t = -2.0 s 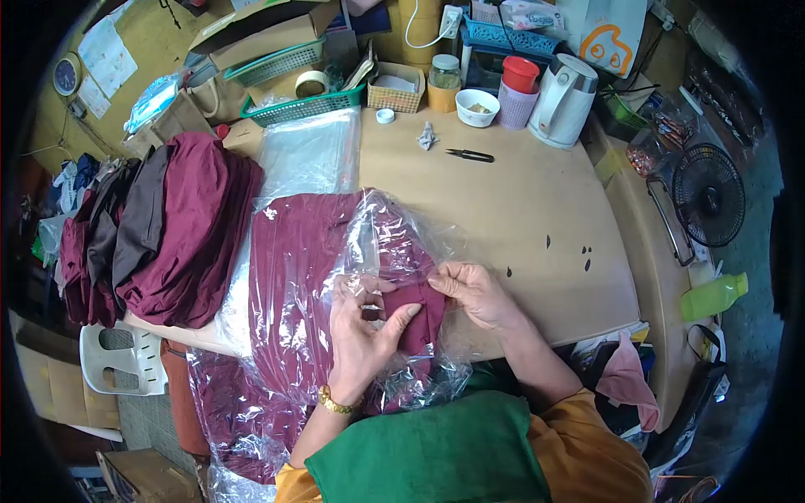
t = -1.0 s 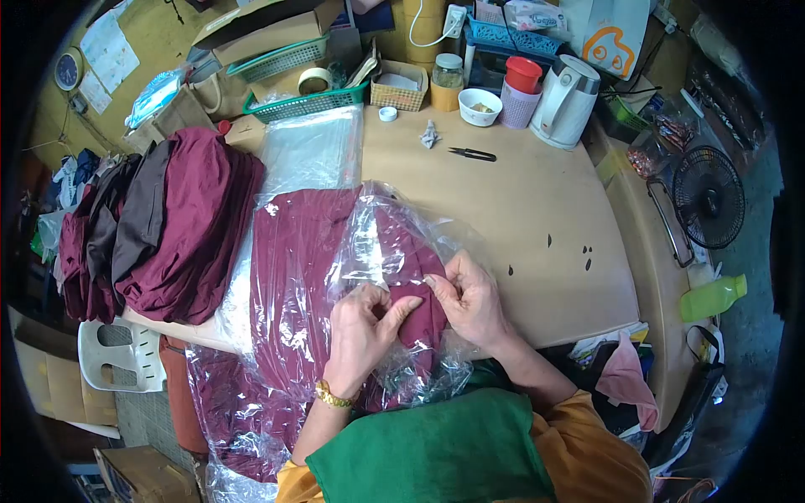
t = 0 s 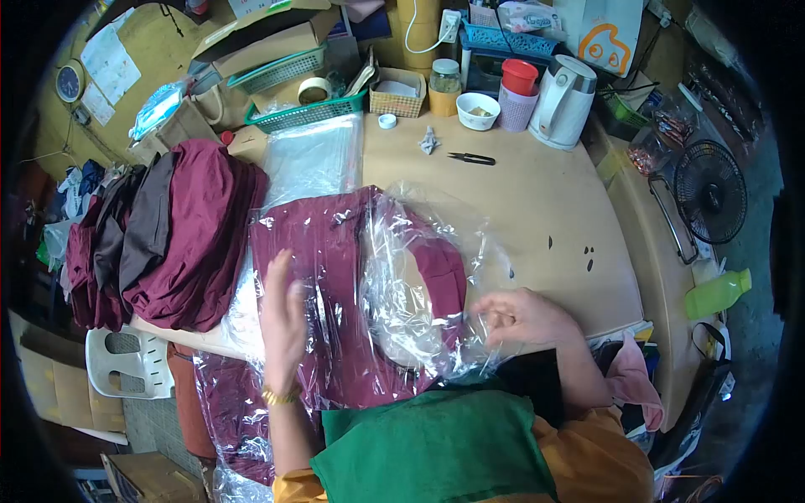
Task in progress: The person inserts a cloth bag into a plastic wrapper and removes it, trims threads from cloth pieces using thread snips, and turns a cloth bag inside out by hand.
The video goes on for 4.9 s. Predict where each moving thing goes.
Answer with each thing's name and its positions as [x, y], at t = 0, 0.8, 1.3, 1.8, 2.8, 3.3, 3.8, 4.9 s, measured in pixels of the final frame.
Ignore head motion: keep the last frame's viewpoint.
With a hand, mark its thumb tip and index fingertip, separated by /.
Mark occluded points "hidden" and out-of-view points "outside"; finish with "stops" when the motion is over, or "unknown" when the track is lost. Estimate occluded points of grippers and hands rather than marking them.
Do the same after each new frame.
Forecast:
maroon cloth shoulder bag: [333, 298] [332, 294] [332, 292] [313, 228] [312, 300] [307, 311] [301, 321] [291, 307]
clear plastic wrapper: [375, 292] [395, 273] [373, 285] [300, 183] [358, 273] [348, 279] [333, 266] [299, 309]
right hand: [489, 330]/[477, 302] [510, 172]/[521, 151] [472, 228]/[477, 224] outside [505, 223]/[509, 232] [565, 218]/[566, 213] [551, 163]/[552, 168] [386, 224]/[377, 212]

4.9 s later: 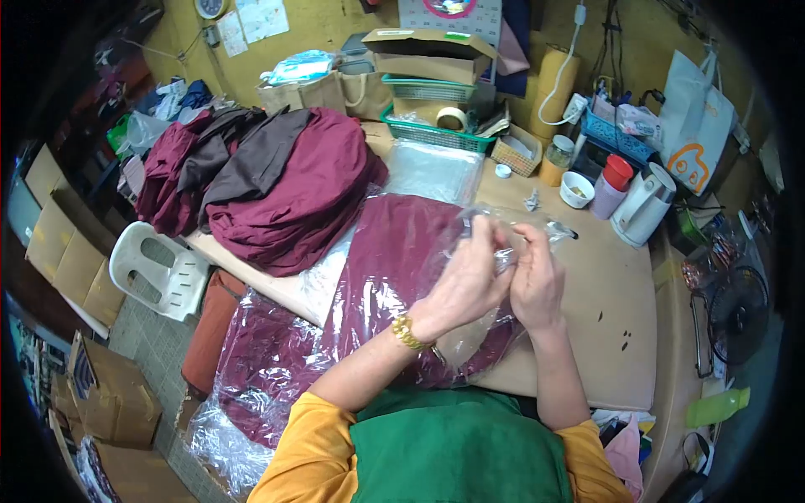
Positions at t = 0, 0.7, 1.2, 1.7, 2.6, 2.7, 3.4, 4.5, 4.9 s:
clear plastic wrapper: [421, 283] [439, 284] [441, 289] [429, 290] [377, 289] [379, 289] [408, 288] [409, 297] [411, 298]
left hand: [508, 267]/[496, 231] [489, 295]/[493, 281] [495, 280]/[496, 274] [470, 278]/[461, 276] [423, 289]/[413, 279] [423, 288]/[413, 277] [454, 284]/[462, 287] [476, 304]/[483, 296] [481, 310]/[476, 290]
right hand: [523, 243]/[521, 233] [509, 246]/[516, 238] [508, 250]/[499, 242] [482, 288]/[483, 282] [403, 270]/[404, 265] [415, 268]/[414, 262] [489, 285]/[486, 285] [491, 291]/[492, 287] [499, 302]/[501, 299]

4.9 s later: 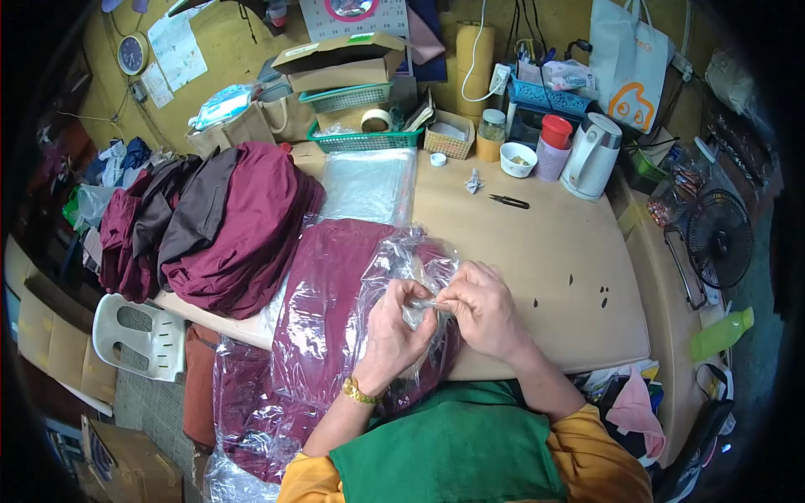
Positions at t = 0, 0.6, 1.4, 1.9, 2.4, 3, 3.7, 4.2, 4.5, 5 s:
maroon cloth shoulder bag: [337, 308] [337, 308] [372, 306] [374, 303] [383, 302] [383, 302] [388, 294] [456, 278] [435, 294] [430, 297]
clear plastic wrapper: [365, 312] [371, 311] [407, 296] [410, 302] [421, 301] [429, 295] [421, 281] [405, 277] [384, 299] [389, 313]
left hand: [431, 310]/[420, 292] [445, 302]/[444, 297] [403, 308]/[385, 274] [393, 309]/[379, 274] unknown
right hand: [445, 298]/[447, 295] [455, 291]/[458, 293] [466, 280]/[474, 269] [516, 282]/[518, 250] [511, 236]/[515, 225] [564, 201]/[567, 196] [513, 253]/[482, 219] [475, 281]/[479, 245] [437, 322]/[438, 282] [482, 278]/[484, 255]

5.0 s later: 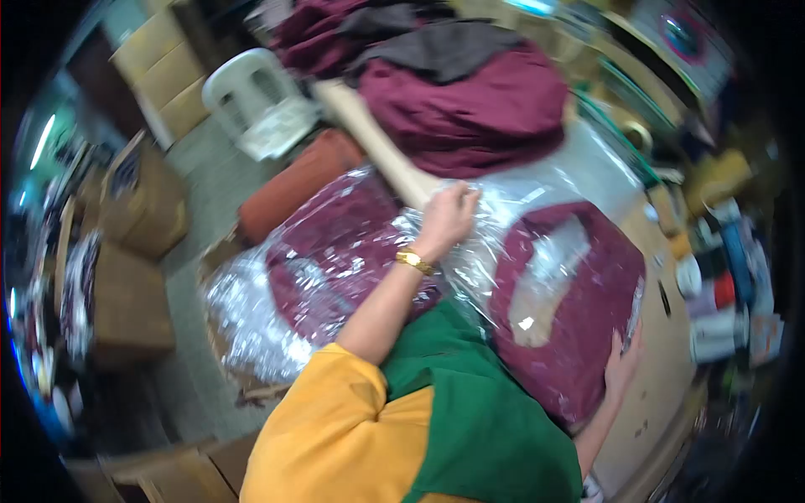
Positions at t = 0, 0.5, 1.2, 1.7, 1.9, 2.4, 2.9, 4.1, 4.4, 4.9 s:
maroon cloth shoulder bag: [581, 308] [356, 245] [338, 240] [367, 251] stops
clear plastic wrapper: [547, 289] [323, 259] [312, 263] [324, 266] stops
maroon cloth bag with dark lining out: [453, 69] [453, 69] [453, 69] [453, 69] [453, 69] [459, 77] [476, 76] [573, 240] [584, 282] [588, 306]
black thread snips: [664, 298] [664, 298] [664, 298] [664, 298] [664, 298] [664, 298] [664, 298] [679, 319] [604, 337] [620, 336]
left hand: [474, 194]/[465, 195] [204, 266]/[183, 253] [284, 233]/[259, 200] [381, 163]/[359, 149] [395, 104]/[367, 123] [446, 129]/[456, 128] [431, 83]/[410, 62] [584, 359]/[609, 320] [568, 375]/[595, 335] [504, 368]/[533, 335]
right hand: [620, 333]/[635, 320] [412, 232]/[406, 208] [374, 306]/[377, 265] [454, 287]/[452, 275] [553, 277]/[550, 271] [552, 274]/[550, 271] [552, 275]/[549, 271] [675, 317]/[669, 318] [606, 335]/[617, 321] [616, 338]/[616, 325]

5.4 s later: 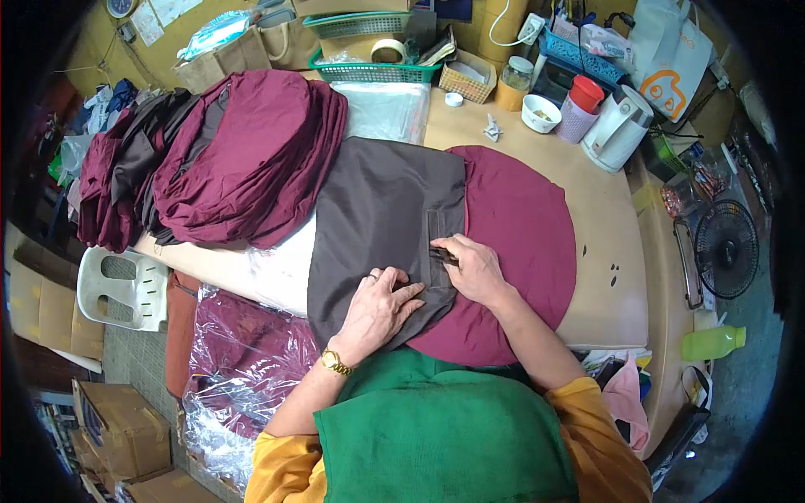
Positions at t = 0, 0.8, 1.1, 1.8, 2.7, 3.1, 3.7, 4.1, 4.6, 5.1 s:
maroon cloth bag with dark lining out: [438, 249] [433, 247] [455, 240] [455, 240] [448, 238] [435, 238] [451, 229] [451, 227] [438, 226] [442, 228]
black thread snips: [444, 255] [404, 260] [421, 243] [406, 241] [338, 292] [377, 254] [358, 280] [362, 278] [343, 293] [332, 322]
left hand: [419, 305]/[419, 287] [340, 289]/[327, 277] [326, 306]/[334, 317] [345, 287]/[347, 305] [332, 282]/[339, 296] [350, 312]/[333, 300] [309, 323]/[318, 330] [350, 322]/[352, 313] [314, 318]/[331, 316] [314, 319]/[333, 318]
right hand: [449, 259]/[438, 243] [390, 267]/[390, 249] [415, 248]/[410, 235] [401, 255]/[404, 236] [353, 292]/[350, 280] [363, 268]/[368, 243] [353, 282]/[362, 277] [357, 279]/[367, 276] [347, 302]/[348, 279] [351, 324]/[360, 325]

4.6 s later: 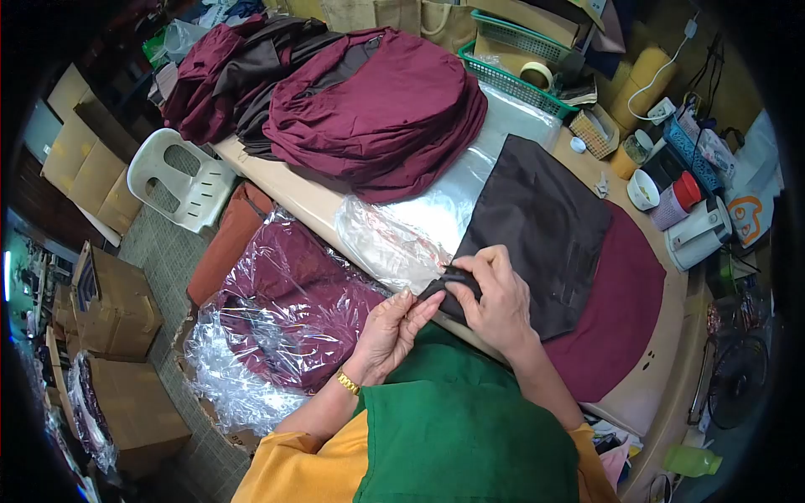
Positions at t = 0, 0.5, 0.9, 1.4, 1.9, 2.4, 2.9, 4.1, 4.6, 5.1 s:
black thread snips: [458, 277] [439, 300] [526, 257] [521, 268] [468, 287] [435, 306] [441, 303] [498, 267] [513, 262] [456, 287]
left hand: [406, 289]/[423, 294] [411, 289]/[428, 296] [355, 272]/[386, 297] [433, 281]/[418, 295] [421, 297]/[409, 303] [405, 295]/[404, 299] [406, 299]/[405, 306] [413, 274]/[414, 277] [435, 279]/[418, 295] [435, 272]/[422, 295]
right hand: [452, 287]/[464, 266] [448, 309]/[462, 313] [507, 261]/[532, 245] [510, 263]/[522, 257] [465, 296]/[473, 278] [436, 314]/[447, 299] [444, 311]/[457, 298] [478, 265]/[494, 252] [497, 257]/[509, 248] [455, 295]/[467, 283]

